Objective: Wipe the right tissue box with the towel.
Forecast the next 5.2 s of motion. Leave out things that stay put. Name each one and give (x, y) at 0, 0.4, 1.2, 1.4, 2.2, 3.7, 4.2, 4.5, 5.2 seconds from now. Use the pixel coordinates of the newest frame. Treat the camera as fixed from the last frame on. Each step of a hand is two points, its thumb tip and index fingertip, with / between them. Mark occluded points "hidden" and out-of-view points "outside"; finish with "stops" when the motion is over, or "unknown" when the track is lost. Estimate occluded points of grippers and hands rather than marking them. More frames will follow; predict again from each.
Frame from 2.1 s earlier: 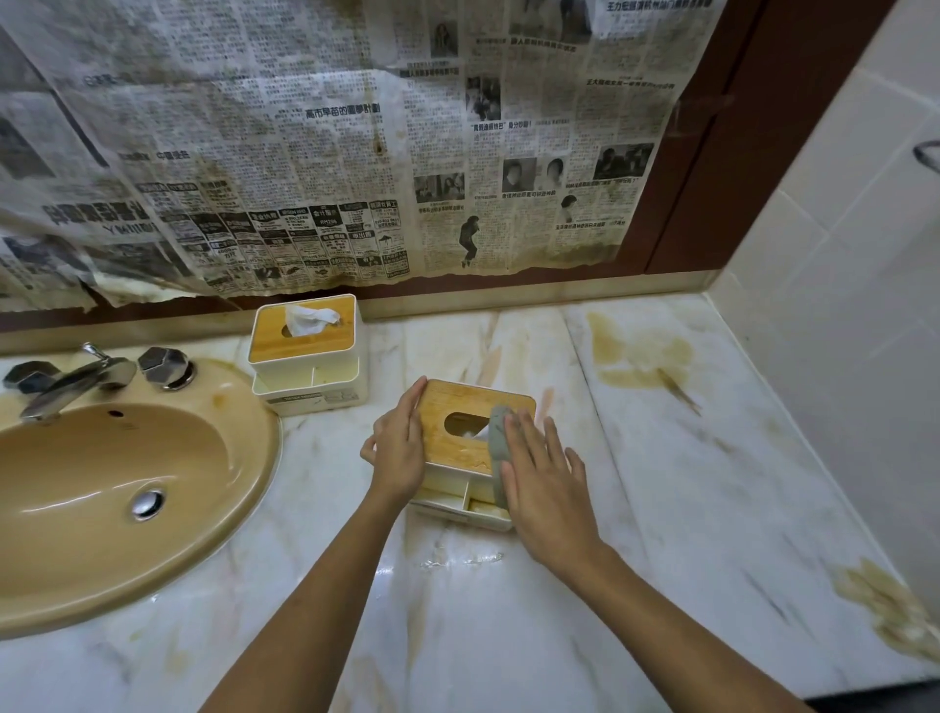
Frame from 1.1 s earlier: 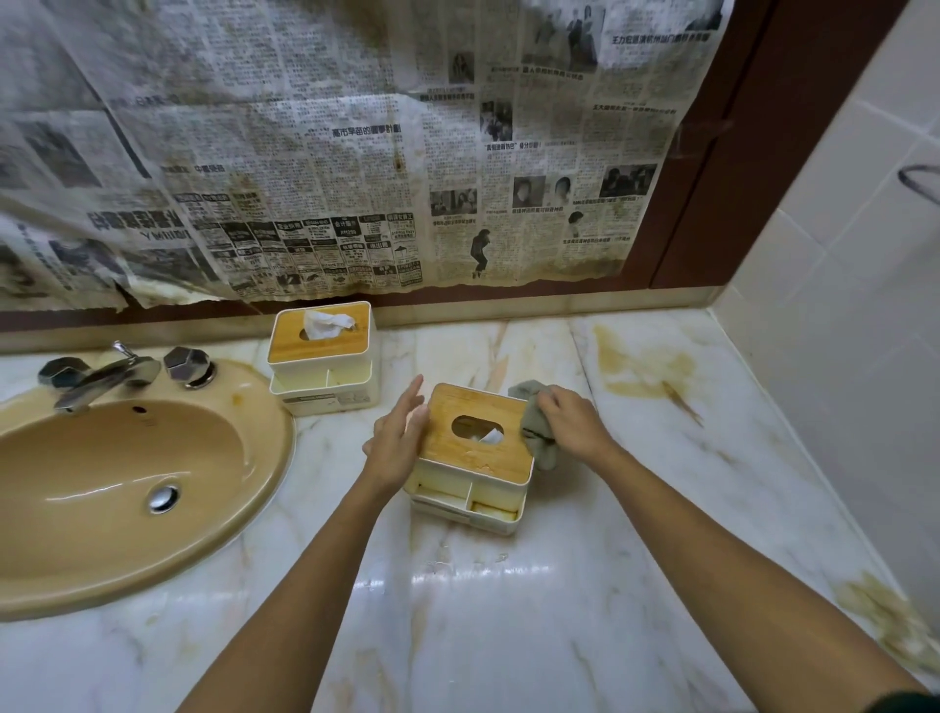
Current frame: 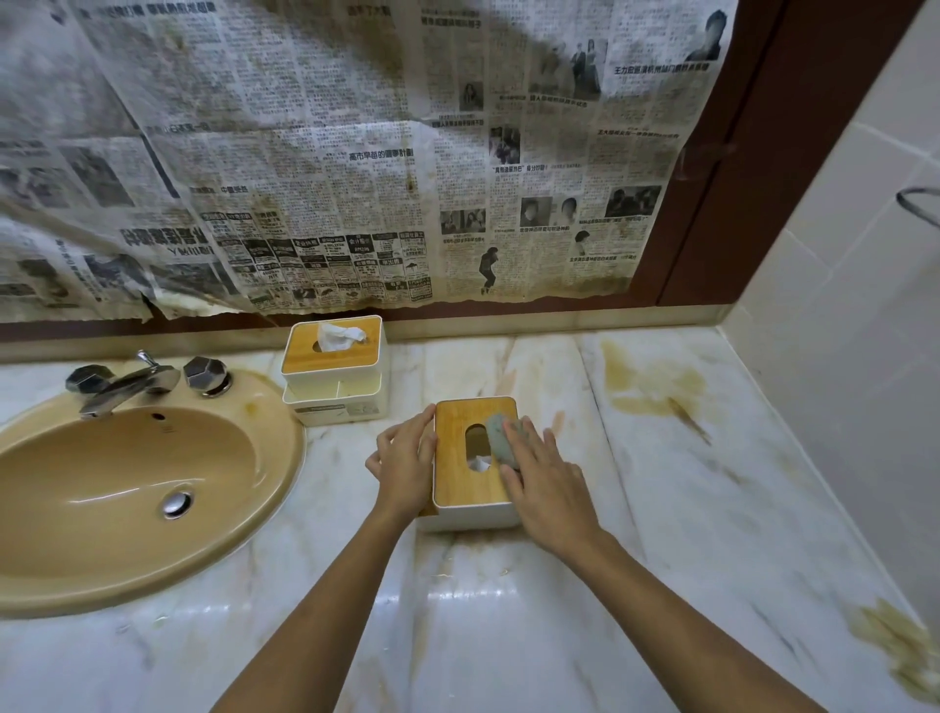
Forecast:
gray-green towel: (502, 438) (502, 411) (494, 404) (492, 465) (522, 413) (494, 469) (497, 459) (505, 428) (530, 422)
left hand: (425, 425)/(432, 403) (425, 429)/(429, 404) (430, 428)/(430, 403) (428, 427)/(431, 402) (484, 514)/(449, 409) (418, 428)/(423, 408) (418, 429)/(425, 410) (418, 428)/(424, 408) (459, 517)/(437, 399)
right hand: (507, 459)/(508, 417) (505, 432)/(512, 395) (500, 422)/(501, 387) (509, 484)/(491, 447) (531, 396)/(527, 413) (512, 487)/(495, 448) (515, 475)/(500, 438) (521, 441)/(515, 409) (547, 404)/(541, 430)

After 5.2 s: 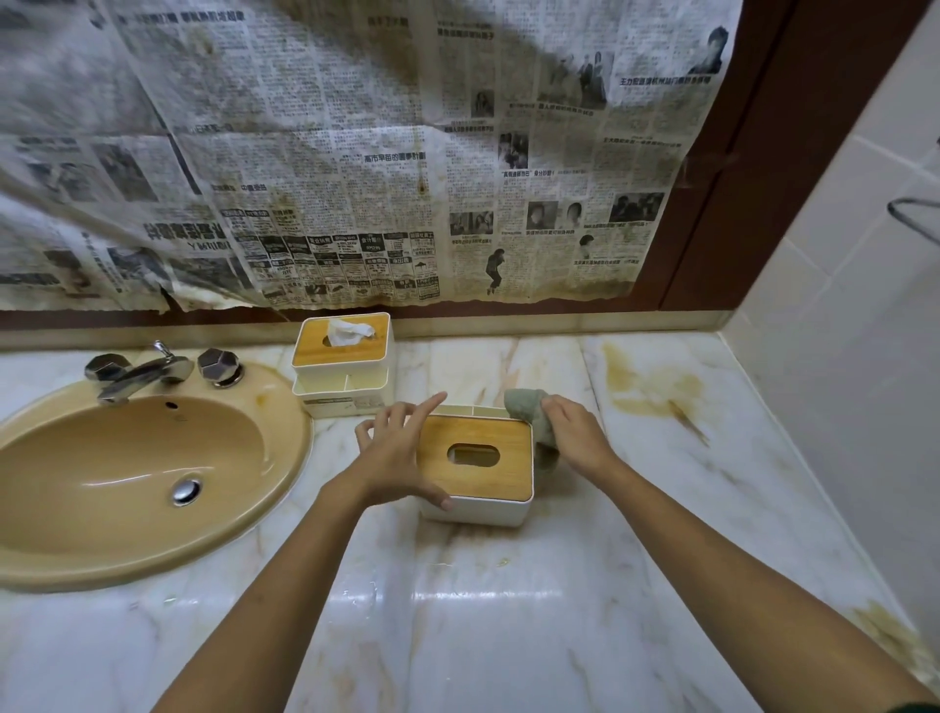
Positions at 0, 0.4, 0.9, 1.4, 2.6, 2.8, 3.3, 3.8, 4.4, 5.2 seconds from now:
gray-green towel: (532, 418) (542, 426) (528, 470) (471, 410) (456, 408) (466, 448) (545, 434) (521, 432) (553, 461) (572, 501)
left hand: (460, 506)/(442, 393) (444, 475)/(421, 397) (413, 424)/(418, 401) (416, 422)/(420, 396) (412, 421)/(422, 400) (414, 421)/(422, 400) (417, 420)/(412, 399) (436, 448)/(416, 420) (487, 501)/(444, 412) (454, 470)/(434, 415)
right hand: (548, 400)/(542, 425) (559, 405)/(554, 431) (544, 445)/(538, 472) (480, 421)/(470, 400) (475, 419)/(464, 392) (486, 458)/(468, 430) (559, 411)/(559, 435) (525, 413)/(495, 394) (551, 424)/(531, 422) (570, 467)/(552, 475)

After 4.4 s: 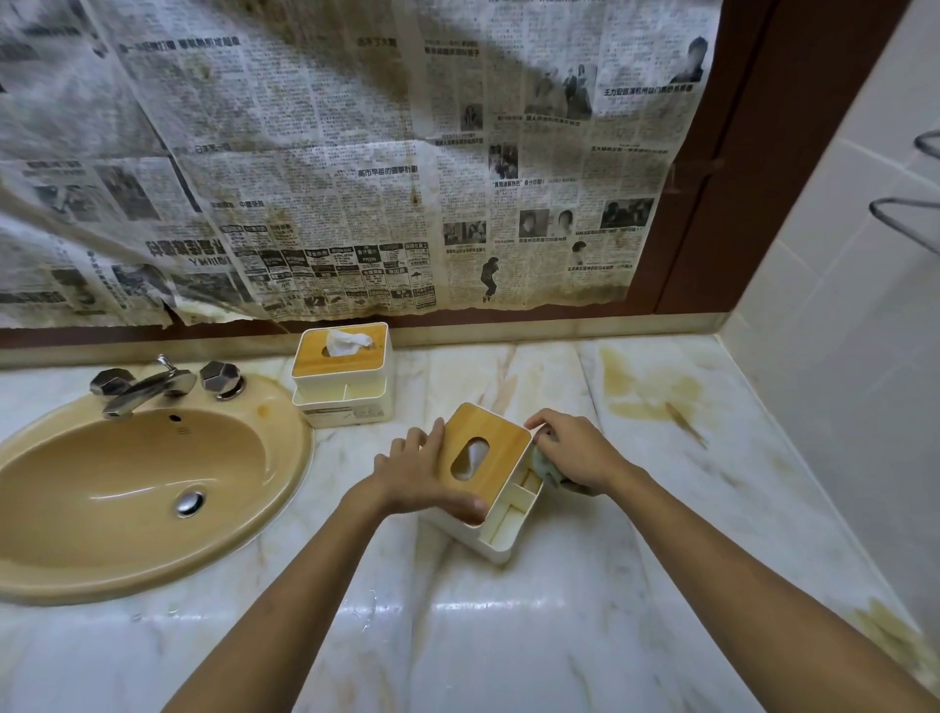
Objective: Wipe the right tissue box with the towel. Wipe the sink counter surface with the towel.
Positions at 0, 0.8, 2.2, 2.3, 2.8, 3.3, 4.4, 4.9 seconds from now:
gray-green towel: (549, 466) (568, 506) (580, 532) stops
left hand: (483, 508)/(441, 420) (450, 477)/(431, 423) (491, 445)/(481, 454) (473, 437)/(471, 447) (456, 417)/(455, 429) (459, 422)/(455, 430) (424, 452)/(419, 443) (435, 409)/(442, 410)
right hand: (546, 430)/(527, 428) (565, 472)/(548, 481) (543, 447)/(532, 442) (542, 448)/(531, 442) (488, 439)/(489, 425) (488, 431)/(489, 434) (527, 451)/(529, 434) (567, 510)/(591, 506)

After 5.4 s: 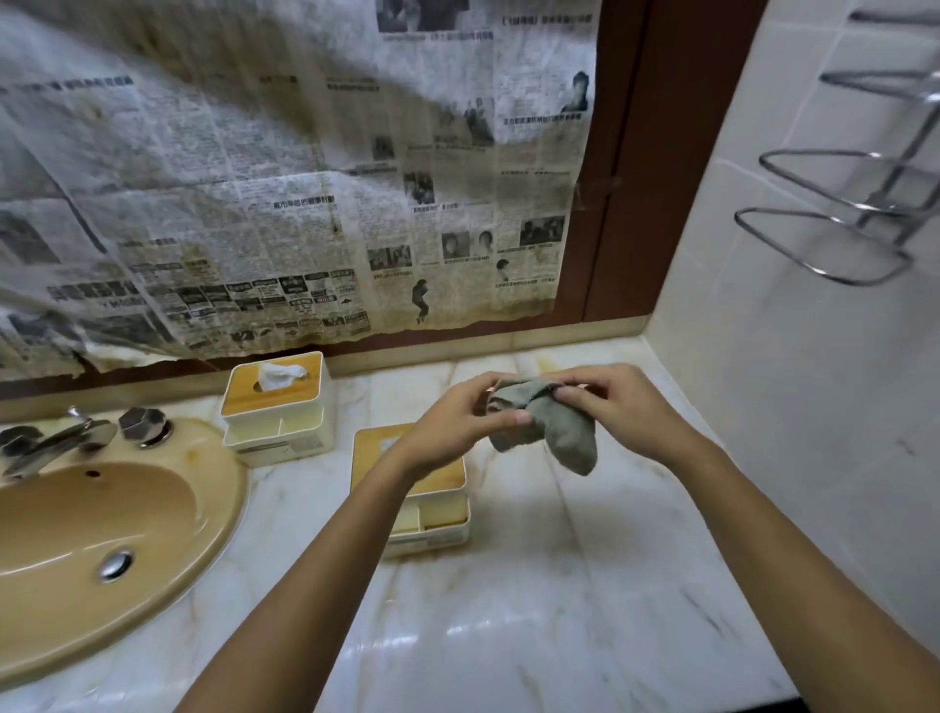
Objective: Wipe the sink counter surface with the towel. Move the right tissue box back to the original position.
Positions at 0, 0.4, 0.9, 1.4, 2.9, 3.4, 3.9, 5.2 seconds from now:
white tissue box with wooden lid: (411, 487) (411, 487) (411, 487) (411, 487) (411, 487) (411, 487) (411, 487) (419, 466)
gray-green towel: (546, 420) (538, 387) (566, 416) (582, 443) (562, 369) (573, 413) (581, 495) (569, 526)
left hand: (530, 416)/(528, 388) (523, 365)/(513, 357) (545, 403)/(537, 391) (542, 401)/(540, 394) (515, 409)/(510, 375) (517, 406)/(510, 375) (536, 409)/(538, 403) (353, 445)/(363, 436)
right hand: (561, 392)/(541, 383) (564, 342)/(560, 345) (590, 402)/(581, 372) (608, 414)/(602, 396) (542, 372)/(542, 351) (554, 422)/(547, 397) (557, 508)/(544, 469) (472, 456)/(458, 445)

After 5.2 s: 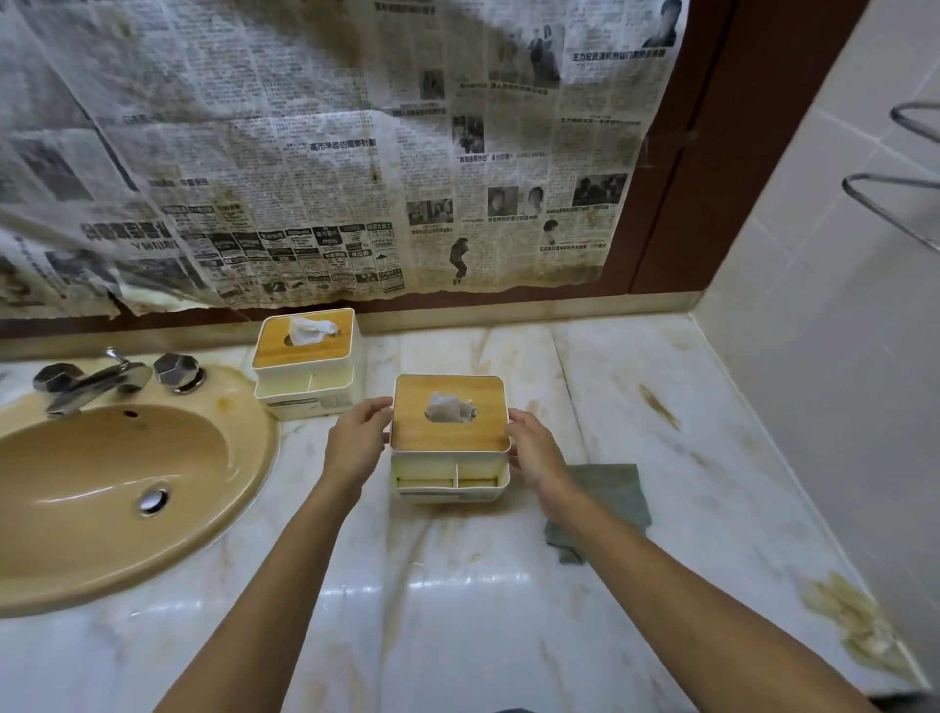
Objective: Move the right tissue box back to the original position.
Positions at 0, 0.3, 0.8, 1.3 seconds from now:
white tissue box with wooden lid: (449, 435) (523, 355) (608, 344) (624, 329)
left hand: (384, 410)/(395, 401) (458, 333)/(474, 327) (560, 330)/(570, 322) (572, 319)/(583, 313)
right hand: (505, 431)/(491, 418) (578, 354)/(558, 340) (658, 332)/(637, 329) (668, 327)/(650, 309)

